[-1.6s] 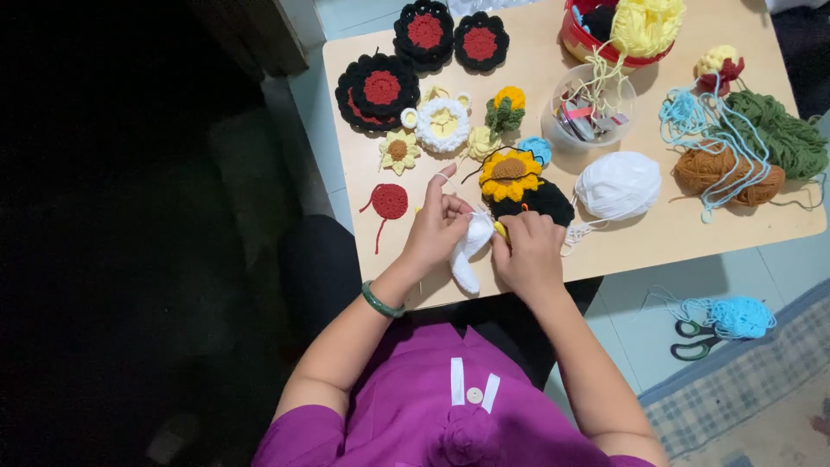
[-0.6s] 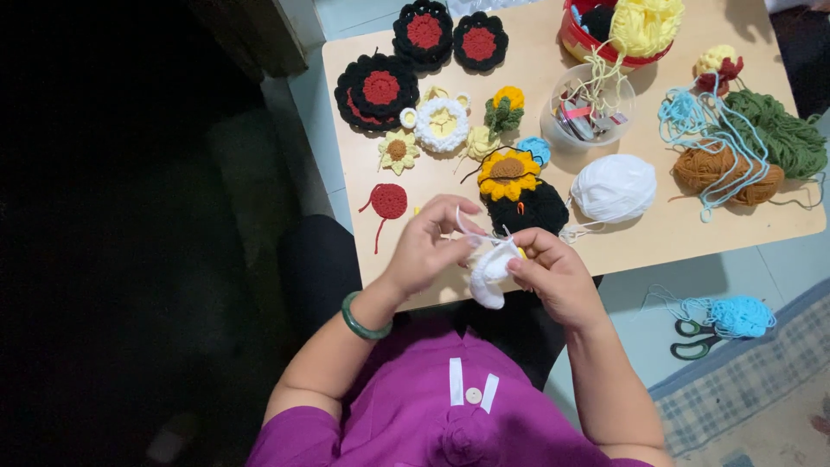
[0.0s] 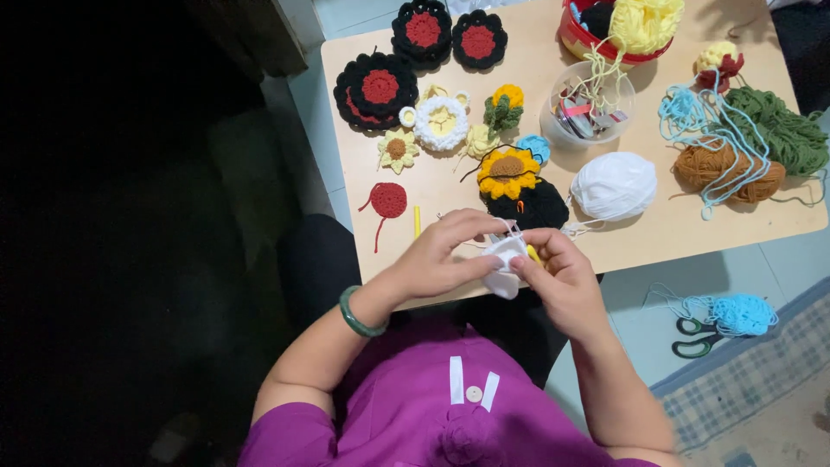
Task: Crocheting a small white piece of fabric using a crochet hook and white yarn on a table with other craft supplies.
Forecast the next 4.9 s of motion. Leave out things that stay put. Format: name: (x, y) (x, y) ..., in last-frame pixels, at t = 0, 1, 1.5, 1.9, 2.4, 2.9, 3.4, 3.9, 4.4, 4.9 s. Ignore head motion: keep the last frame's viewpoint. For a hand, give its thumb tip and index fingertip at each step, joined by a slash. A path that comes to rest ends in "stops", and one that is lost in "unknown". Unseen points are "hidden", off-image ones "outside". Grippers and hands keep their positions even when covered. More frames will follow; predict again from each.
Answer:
white crochet piece: (506, 262) (502, 265) (489, 280) (496, 278) (482, 282) (491, 275) (490, 269) (495, 264) (504, 256) (507, 258)
yellow-handled crochet hook: (532, 253) (524, 264) (526, 272) (525, 266) (520, 266) hidden hidden hidden (532, 275) (528, 272)
left hand: (499, 261)/(512, 227) (498, 258)/(512, 232) (503, 265)/(512, 229) (501, 269)/(513, 236) (503, 270)/(510, 233) (497, 263)/(507, 235) (493, 255)/(505, 232) (490, 251)/(505, 232) (501, 252)/(505, 236) (503, 242)/(515, 246)
right hand: (512, 261)/(510, 238) (526, 268)/(520, 255) (527, 271)/(521, 256) (530, 275)/(524, 262) (535, 275)/(520, 269) (541, 286)/(515, 268) (530, 279)/(510, 256) (528, 275)/(513, 256) (522, 273)/(530, 248) (520, 272)/(516, 242)

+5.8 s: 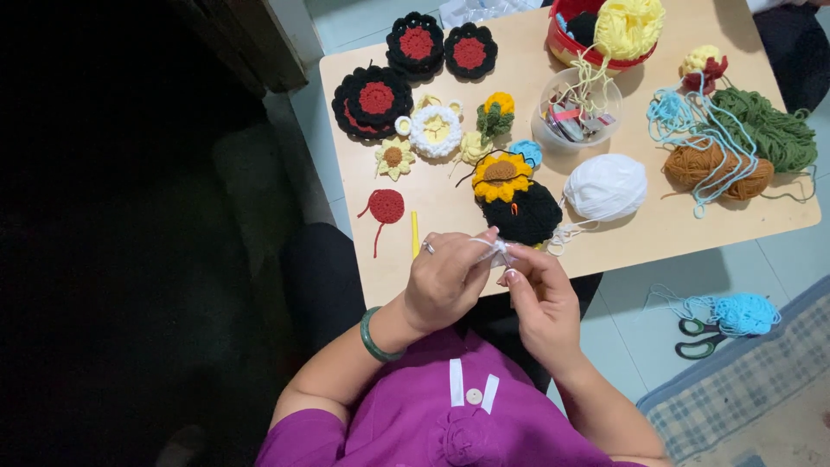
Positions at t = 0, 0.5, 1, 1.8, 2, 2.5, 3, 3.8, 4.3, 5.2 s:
white crochet piece: (499, 254) (491, 256) (487, 261) (477, 263) (481, 266) (478, 272) (473, 279) (472, 283) (464, 291) (458, 288)
left hand: (493, 245)/(498, 241) (489, 252)/(494, 222) (501, 262)/(485, 215) (479, 263)/(482, 214) (480, 262)/(486, 216) (494, 269)/(499, 216) (494, 273)/(504, 220) (491, 279)/(499, 210) (489, 287)/(503, 217) (480, 289)/(514, 233)
right hand: (511, 272)/(509, 246) (512, 268)/(503, 246) (516, 267)/(513, 247) (518, 276)/(503, 253) (524, 279)/(504, 255) (528, 273)/(510, 250) (519, 276)/(501, 250) (520, 279)/(506, 258) (522, 283)/(511, 272) (532, 287)/(514, 280)

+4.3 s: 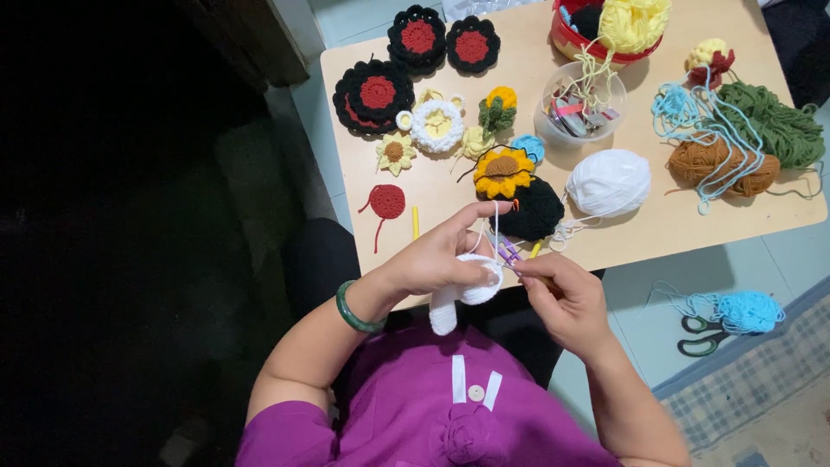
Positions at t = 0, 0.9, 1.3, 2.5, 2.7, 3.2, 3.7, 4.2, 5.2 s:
white crochet piece: (467, 285) (461, 283) (460, 283) (505, 266) (505, 266) (505, 273) (508, 268) (513, 264) (515, 257)
yellow-handled crochet hook: (517, 271) (516, 274) (516, 277) (530, 283) (528, 286) (523, 293) (522, 302) (524, 289) (525, 273)
left hand: (492, 282)/(508, 211) (483, 284)/(518, 227) (481, 283)/(515, 229) (515, 260)/(506, 229) (512, 269)/(498, 230) (507, 298)/(511, 299) (499, 270)/(490, 267) (484, 247)/(495, 223) (502, 285)/(502, 264)
right hand: (526, 278)/(514, 267) (536, 282)/(517, 275) (537, 282)/(518, 278) (522, 285)/(525, 261) (519, 285)/(523, 267) (520, 281)/(529, 278) (522, 290)/(535, 291) (532, 278)/(538, 279) (523, 263)/(530, 261)

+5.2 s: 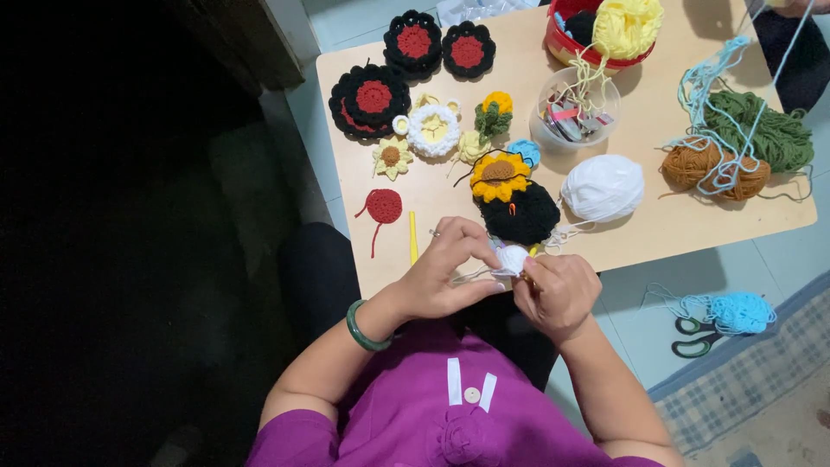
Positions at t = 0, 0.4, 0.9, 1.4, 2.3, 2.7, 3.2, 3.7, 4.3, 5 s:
white crochet piece: (511, 259) (509, 258) (510, 257) (485, 262) (464, 286) (458, 296) (451, 298) stops
yellow-handled crochet hook: (521, 275) (522, 270) (529, 254) (519, 253) (517, 261) (515, 275) (514, 281) (505, 273) (503, 270) (512, 277)
left hand: (499, 288)/(499, 267) (494, 277)/(491, 267) (483, 265)/(493, 246) (505, 270)/(508, 222) (496, 257)/(508, 221) (499, 270)/(512, 236) (490, 276)/(506, 248) (485, 275)/(501, 252) (485, 269)/(498, 249) (484, 265)/(494, 241)
right hand: (519, 266)/(526, 263) (519, 263)/(524, 258) (528, 243)/(532, 245) (511, 265)/(511, 245) (517, 266)/(508, 241) (518, 277)/(506, 257) (515, 283)/(503, 264) (517, 286)/(499, 269) (529, 286)/(499, 270) (518, 281)/(499, 258)

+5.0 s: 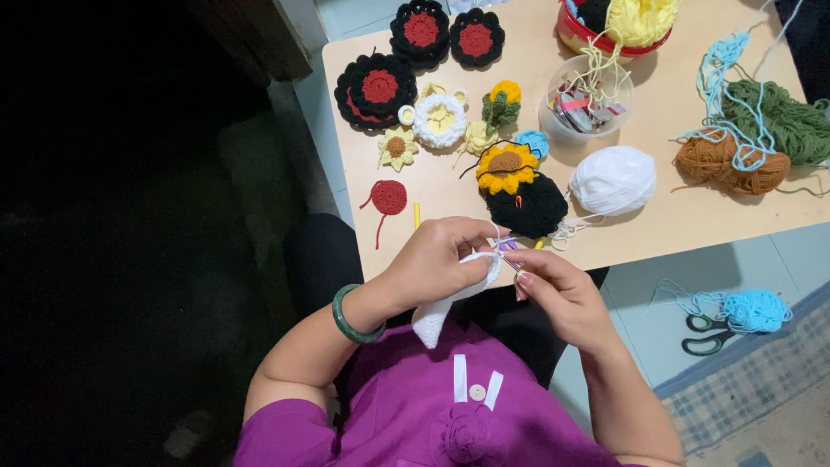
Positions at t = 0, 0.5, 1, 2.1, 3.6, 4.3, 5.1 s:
white crochet piece: (454, 291) (455, 296) (474, 293) (447, 294) (468, 282) (453, 294) (460, 294)
left hand: (490, 260)/(501, 235) (493, 252)/(511, 237) (510, 260)/(518, 212) (487, 271)/(513, 239) (498, 260)/(514, 230) (496, 270)/(512, 247) (491, 258)/(508, 232)
right hand: (525, 276)/(506, 252) (522, 270)/(507, 247) (525, 269)/(535, 246) (533, 281)/(522, 269) (529, 274)/(518, 253) (547, 283)/(516, 272) (535, 288)/(509, 265)

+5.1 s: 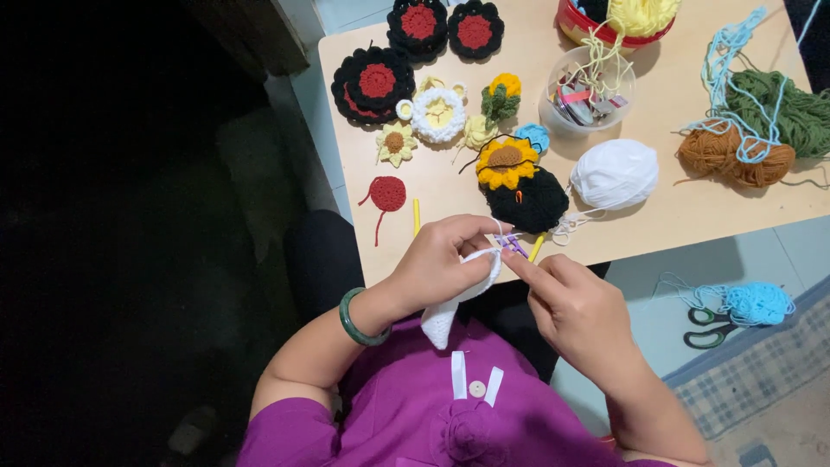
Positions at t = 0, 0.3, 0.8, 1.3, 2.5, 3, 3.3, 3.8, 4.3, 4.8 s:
white crochet piece: (459, 292) (465, 289) (493, 256) (476, 287) (473, 280) (468, 283) (472, 283) (477, 271) (473, 277) (469, 276)
left hand: (491, 256)/(508, 229) (496, 250)/(510, 235) (499, 243)/(512, 229) (506, 256)/(506, 208) (511, 259)/(525, 224) (509, 278)/(523, 240) (511, 260)/(528, 225) (502, 261)/(515, 232) (501, 260)/(504, 212) (498, 260)/(502, 212)
right hand: (535, 285)/(509, 262) (539, 279)/(512, 258) (527, 263)/(513, 242) (522, 260)/(519, 242) (537, 270)/(519, 240) (528, 277)/(511, 254) (533, 269)/(516, 245) (523, 270)/(505, 250) (517, 263)/(521, 245) (525, 267)/(519, 258)

